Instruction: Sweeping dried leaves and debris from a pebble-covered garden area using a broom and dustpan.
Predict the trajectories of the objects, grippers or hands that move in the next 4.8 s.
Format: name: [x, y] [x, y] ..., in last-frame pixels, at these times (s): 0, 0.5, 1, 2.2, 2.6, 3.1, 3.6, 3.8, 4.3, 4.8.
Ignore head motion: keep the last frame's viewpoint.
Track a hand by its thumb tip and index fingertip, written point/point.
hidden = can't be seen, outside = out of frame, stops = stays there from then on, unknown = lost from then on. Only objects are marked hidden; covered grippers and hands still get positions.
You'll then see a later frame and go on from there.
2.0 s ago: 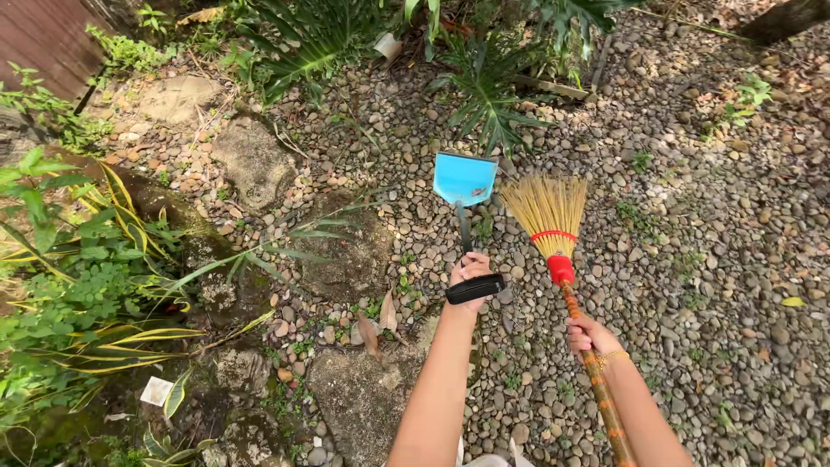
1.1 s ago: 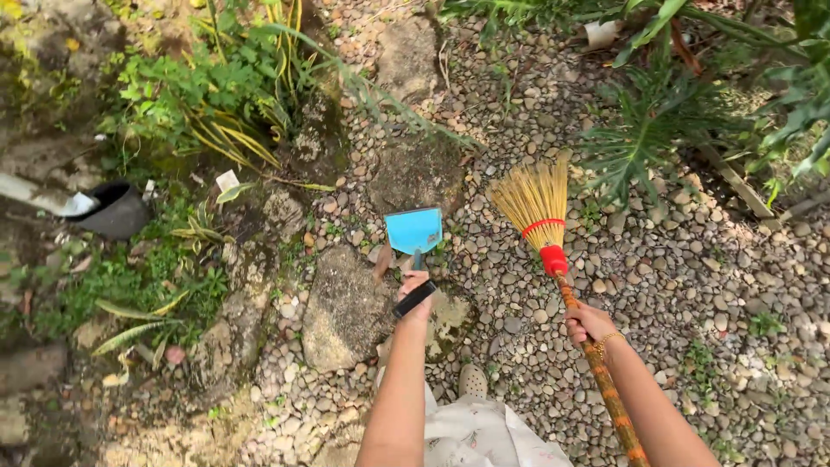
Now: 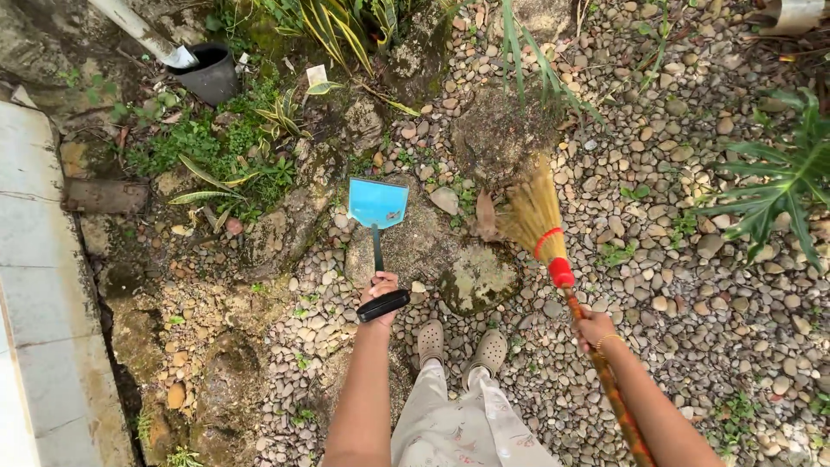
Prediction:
straw broom with red collar: [562, 272] [516, 249] [556, 293] [690, 115] [665, 121] [690, 177] [650, 154] [654, 183] [673, 139] [666, 199]
blue long-handled dustpan: [377, 204] [423, 197] [425, 211] [535, 131] [533, 129] [521, 135] [518, 135] [513, 138] [514, 140] [514, 145]
broad brown dried leaf: [486, 217] hidden hidden [554, 199] stops
left hand: [377, 275]/[376, 276] [400, 260]/[396, 260] [400, 257]/[398, 264] [431, 108]/[453, 129] [465, 127]/[462, 122] [462, 117]/[461, 121] [460, 121]/[462, 129] stops
right hand: [573, 326]/[569, 318] [526, 307]/[527, 301] [552, 345]/[559, 345] [701, 161]/[700, 159] [687, 171]/[688, 174] [741, 249]/[740, 237] [670, 206]/[672, 205] [698, 248]/[694, 241] [685, 198]/[688, 192] [719, 281]/[721, 256]

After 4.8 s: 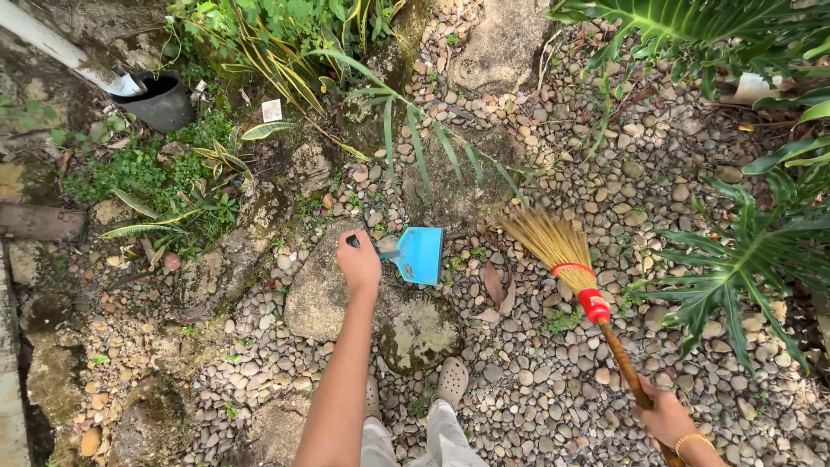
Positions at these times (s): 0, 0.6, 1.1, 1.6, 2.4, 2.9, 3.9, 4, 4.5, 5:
straw broom with red collar: [594, 306] [578, 250] [586, 306] [571, 266] [560, 266] [537, 344] [543, 304] [545, 281] [516, 348] [591, 342]
blue long-handled dustpan: [419, 256] [417, 252] [419, 248] [411, 256] [401, 253] [400, 258] [397, 257] [398, 257] [403, 259] [406, 260]
left hand: [359, 230]/[360, 236] [361, 233]/[361, 239] [367, 230]/[367, 234] [385, 248]/[386, 253] [389, 250]/[390, 253] [384, 247]/[386, 251] [381, 249]/[383, 250] [377, 249]/[380, 250] [383, 243]/[384, 246] [378, 240]/[377, 241]
right hand: [633, 411]/[642, 378] [595, 324]/[594, 311] [609, 413]/[616, 389] [583, 339]/[590, 324] [560, 342]/[568, 326] [540, 456]/[559, 421] [538, 399]/[555, 371] [537, 362]/[550, 342] [523, 466]/[540, 425] [564, 418]/[582, 399]

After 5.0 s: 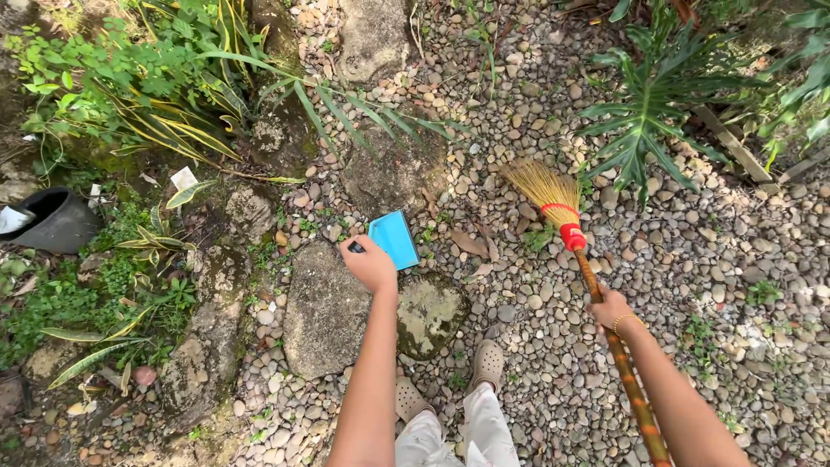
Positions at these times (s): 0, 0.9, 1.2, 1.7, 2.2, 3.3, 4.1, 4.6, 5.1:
straw broom with red collar: [572, 237] [501, 236] [503, 287] [568, 268] [532, 275] [528, 309] [557, 285] [517, 294] [516, 230]
blue long-handled dustpan: [393, 241] [387, 240] [387, 237] [394, 236] [393, 232] [384, 255] [380, 260] [376, 258] [375, 256]
broad brown dried leaf: [468, 243] [468, 243] [468, 243] [468, 243] [468, 243] [458, 246] [454, 255] [442, 245] [446, 244]
narrow tan dried leaf: [490, 245] [426, 201] [414, 209] [392, 225] stops
left hand: [360, 236]/[358, 239] [359, 241]/[361, 244] [368, 233]/[371, 238] [370, 239]/[370, 242] [369, 242]/[371, 245] [388, 213]/[386, 217] [362, 217]/[362, 222] stops
right hand: [586, 308]/[591, 287] [535, 307]/[533, 286] [553, 380]/[550, 342] [585, 335]/[590, 319] [548, 337]/[551, 306] [546, 379]/[548, 345] [585, 359]/[579, 322] [559, 362]/[543, 323] [541, 285]/[537, 256]

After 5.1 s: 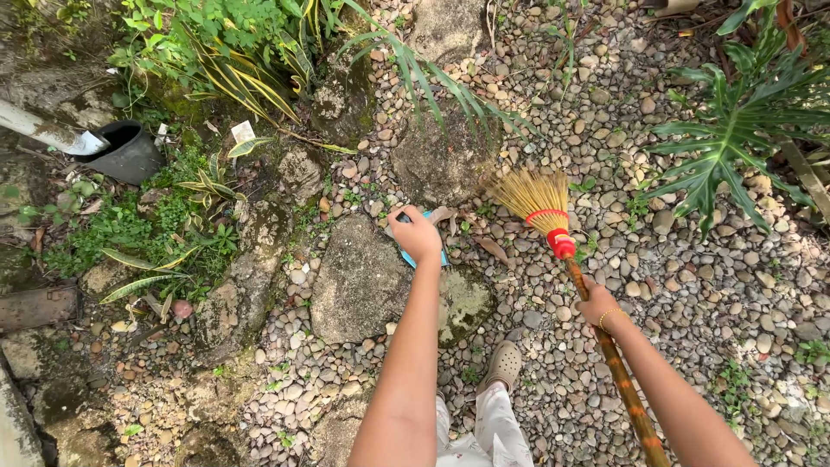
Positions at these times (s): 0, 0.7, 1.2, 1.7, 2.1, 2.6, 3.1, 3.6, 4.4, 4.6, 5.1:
straw broom with red collar: [562, 244] [549, 252] [568, 280] [564, 305] [577, 281] [588, 302] [612, 256] [556, 304] [526, 288] [542, 292] [546, 314]
broad brown dried leaf: [492, 248] [492, 248] [492, 248] [479, 248] [485, 252] [495, 245] [505, 213] [449, 220] [438, 229] [432, 220] hidden
right hand: [577, 305]/[579, 275] [581, 318]/[575, 279] [604, 362]/[596, 320] [609, 381]/[595, 338] [624, 376]/[612, 327] [639, 385]/[622, 338] [634, 330]/[634, 294] [592, 385]/[587, 346] [560, 356]/[554, 320] [580, 374]/[577, 336] [581, 387]/[575, 351]

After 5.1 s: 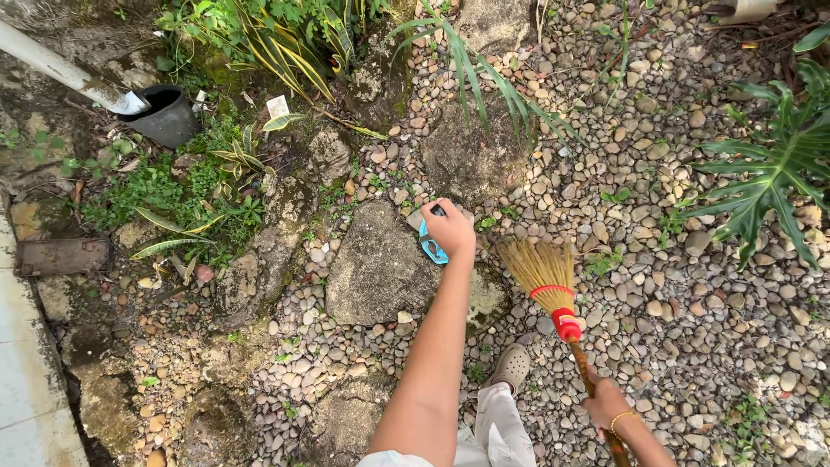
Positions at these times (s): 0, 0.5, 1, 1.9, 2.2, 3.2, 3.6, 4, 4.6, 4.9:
straw broom with red collar: [565, 324] [592, 275] [550, 297] [583, 298] [563, 274] [540, 304] [559, 294] [537, 293] [561, 283] [522, 303]
left hand: [441, 197]/[441, 203] [441, 196]/[440, 201] [441, 194]/[440, 200] [442, 196]/[442, 201] [442, 195]/[442, 201] [443, 193]/[442, 199] [414, 199]/[447, 198] [436, 216]/[448, 208] stops
right hand: [593, 402]/[591, 365] [610, 352]/[611, 315] [583, 376]/[579, 336] [608, 385]/[607, 341] [583, 341]/[583, 308] [568, 383]/[566, 343] [585, 380]/[586, 340] [565, 367]/[562, 328] [581, 358]/[580, 322] [548, 379]/[544, 339]

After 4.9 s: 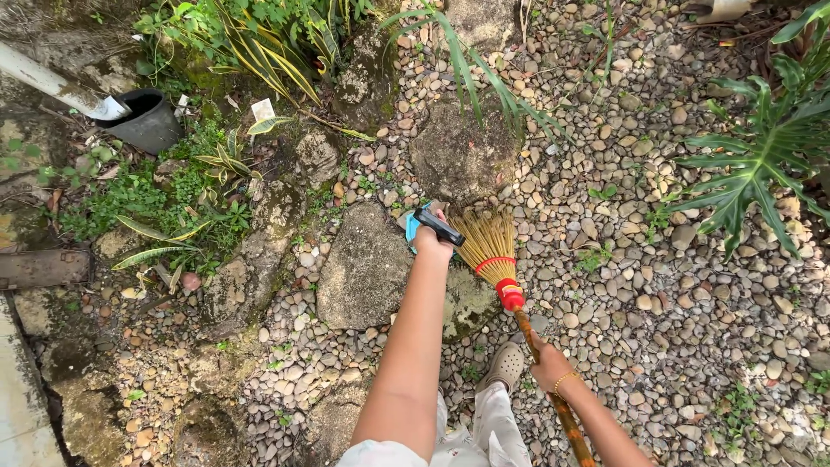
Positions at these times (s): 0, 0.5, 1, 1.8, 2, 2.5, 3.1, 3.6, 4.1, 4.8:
straw broom with red collar: [511, 294] [545, 267] [551, 295] [545, 297] [556, 282] [526, 282] [546, 259] [546, 285] [560, 255] [598, 245]
blue long-handled dustpan: [425, 230] [428, 224] [433, 222] [428, 223] [428, 223] [429, 220] [425, 219] [431, 217] [434, 228] [495, 223]
broad brown dried leaf: [460, 244] [463, 247] [466, 250] hidden hidden hidden hidden [455, 221] [451, 229] [506, 204]
narrow tan dried leaf: [446, 209] [446, 206] [445, 203] [445, 203] [446, 204] [442, 201] [440, 201] [441, 202] [445, 212] [501, 201]
left hand: [426, 218]/[431, 211] [437, 215]/[436, 206] [429, 215]/[434, 206] [434, 219]/[439, 210] [433, 218]/[439, 211] [434, 218]/[439, 212] [432, 216]/[437, 208] [426, 216]/[431, 208] [402, 263]/[406, 261] [416, 298]/[421, 300]
right hand: [538, 368]/[533, 329] [564, 338]/[565, 302] [582, 383]/[580, 338] [575, 386]/[572, 342] [582, 369]/[583, 327] [554, 354]/[553, 318] [564, 325]/[563, 296] [566, 369]/[570, 327] [573, 334]/[582, 298] [603, 325]/[617, 288]

